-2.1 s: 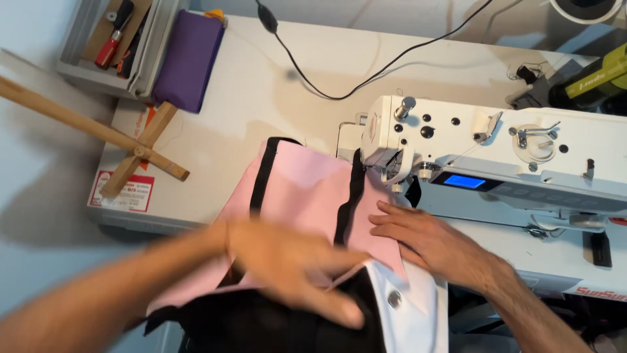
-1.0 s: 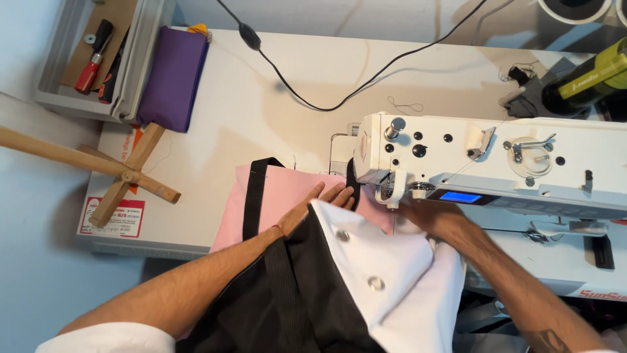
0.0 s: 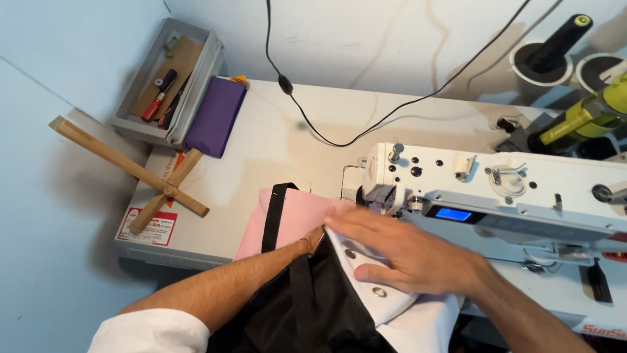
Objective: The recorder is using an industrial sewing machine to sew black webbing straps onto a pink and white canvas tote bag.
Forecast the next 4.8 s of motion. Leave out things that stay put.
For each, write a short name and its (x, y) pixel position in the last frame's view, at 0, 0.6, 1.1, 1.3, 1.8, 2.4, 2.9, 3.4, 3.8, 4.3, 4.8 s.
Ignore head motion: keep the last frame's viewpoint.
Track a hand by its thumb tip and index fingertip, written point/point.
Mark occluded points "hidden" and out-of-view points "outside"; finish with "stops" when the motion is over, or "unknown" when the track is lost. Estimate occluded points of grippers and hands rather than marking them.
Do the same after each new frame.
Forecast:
pink, white and black tote bag with webbing straps: (328, 270) (338, 289) (341, 285) (340, 284) (334, 281) (338, 281) (338, 279) (336, 281) stops
left hand: (352, 257)/(370, 227) (354, 264)/(361, 231) (364, 253)/(359, 233) (358, 250)/(356, 236) (354, 249)/(352, 234) (352, 248)/(359, 228) (356, 244)/(358, 229) (360, 242)/(363, 219) (361, 233)/(360, 215) stops
right hand: (354, 274)/(331, 219) (362, 273)/(348, 278) (387, 253)/(381, 222) (386, 255)/(407, 232) (387, 261)/(384, 237) (379, 264)/(371, 233) (381, 263)/(368, 231) (384, 268)/(367, 238) (383, 265)/(369, 238) (386, 266)/(371, 239) (376, 261)/(382, 209)

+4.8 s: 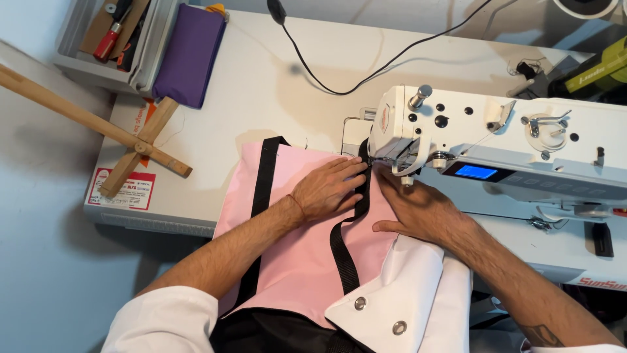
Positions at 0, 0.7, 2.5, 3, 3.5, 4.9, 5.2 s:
pink, white and black tote bag with webbing straps: (335, 253) (334, 252) (339, 246) (340, 244) (346, 240) (340, 252) (343, 249)
left hand: (359, 198)/(361, 179) (358, 198)/(360, 177) (363, 193)/(366, 172) (364, 189)/(362, 176) (368, 189)/(363, 175) (363, 194)/(362, 172) (365, 196)/(366, 174)

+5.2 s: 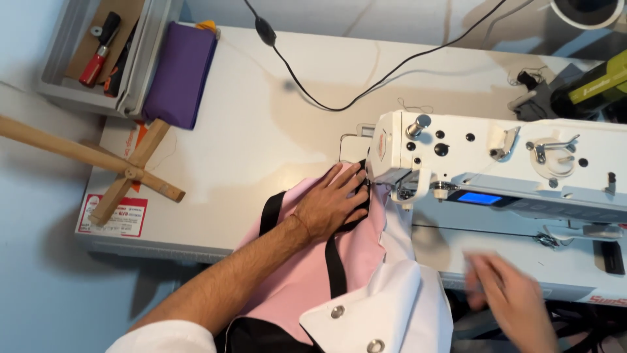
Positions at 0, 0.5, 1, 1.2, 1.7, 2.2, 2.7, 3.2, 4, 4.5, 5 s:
pink, white and black tote bag with webbing straps: (343, 267) (340, 266) (352, 263) (351, 259) (350, 256) (349, 261) (349, 259) (348, 259) (348, 257) (347, 255) (334, 243)
left hand: (364, 211)/(364, 188) (361, 211)/(362, 188) (363, 218)/(359, 188) (363, 219)/(359, 191) (360, 221)/(358, 193) (361, 223)/(357, 193) (364, 224)/(357, 194) (360, 231)/(360, 194) (360, 228)/(361, 190) (361, 222)/(363, 184) (375, 315)/(418, 258)
right hand: (473, 261)/(467, 256) (412, 211)/(411, 201) (433, 206)/(436, 209) (420, 228)/(406, 221) (424, 272)/(403, 281) (386, 249)/(411, 220) (389, 242)/(375, 207) (406, 245)/(367, 224) (402, 234)/(365, 218) (394, 225)/(374, 209) (399, 215)/(366, 199)

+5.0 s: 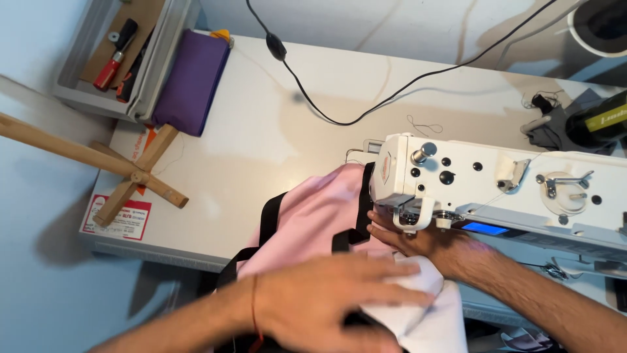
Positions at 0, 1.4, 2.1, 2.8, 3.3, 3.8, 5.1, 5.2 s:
left hand: (378, 350)/(425, 291) (360, 234)/(360, 208) (360, 246)/(360, 225) (360, 242)/(360, 220) (361, 230)/(362, 213) (361, 226)/(363, 211) (363, 237)/(360, 215) (363, 235)/(360, 214)
right hand: (407, 235)/(374, 216) (433, 243)/(396, 229) (423, 251)/(388, 239) (431, 235)/(389, 230) (433, 231)/(405, 219) (394, 228)/(387, 223) (412, 267)/(401, 243) (411, 269)/(406, 244)

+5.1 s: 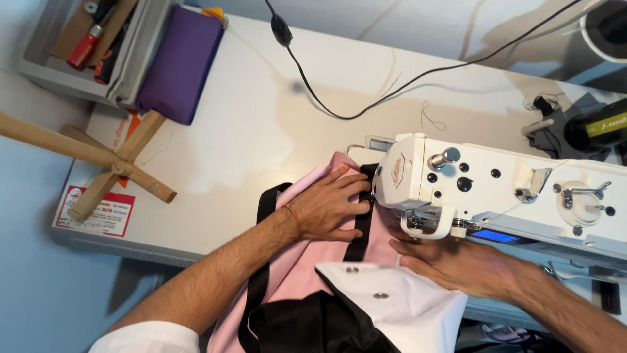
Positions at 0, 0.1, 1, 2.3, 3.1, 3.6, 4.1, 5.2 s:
pink, white and black tote bag with webbing straps: (338, 263) (338, 260) (333, 263) (334, 263) (327, 250) (328, 256) stops
left hand: (360, 235)/(358, 212) (361, 233)/(359, 211) (354, 189)/(362, 179) (368, 213)/(350, 219) (357, 233)/(368, 173) (390, 349)/(414, 311) unknown
right hand: (409, 268)/(398, 243) (407, 270)/(402, 243) (415, 249)/(375, 239) (411, 259)/(371, 242) (398, 249)/(364, 238) (390, 250)/(366, 231) (392, 259)/(363, 240) (400, 248)/(366, 237)

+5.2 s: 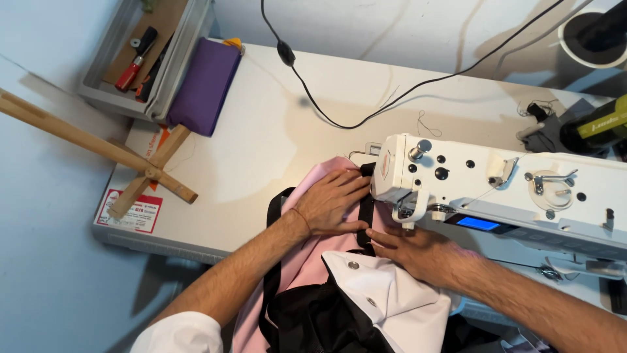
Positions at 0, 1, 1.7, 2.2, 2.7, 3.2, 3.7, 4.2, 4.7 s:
left hand: (366, 228)/(367, 184) (363, 236)/(374, 178) (380, 266)/(386, 269) (377, 222)/(363, 225) (363, 235)/(365, 202) (363, 238)/(371, 196) (362, 237)/(374, 191) (355, 222)/(356, 195) outside/(389, 327)
right hand: (404, 256)/(371, 246) (398, 247)/(375, 237) (394, 242)/(373, 227) (381, 251)/(374, 243) (393, 255)/(372, 243) (383, 253)/(372, 236) (380, 248)/(370, 234) (376, 243)/(371, 230) (378, 242)/(371, 226)

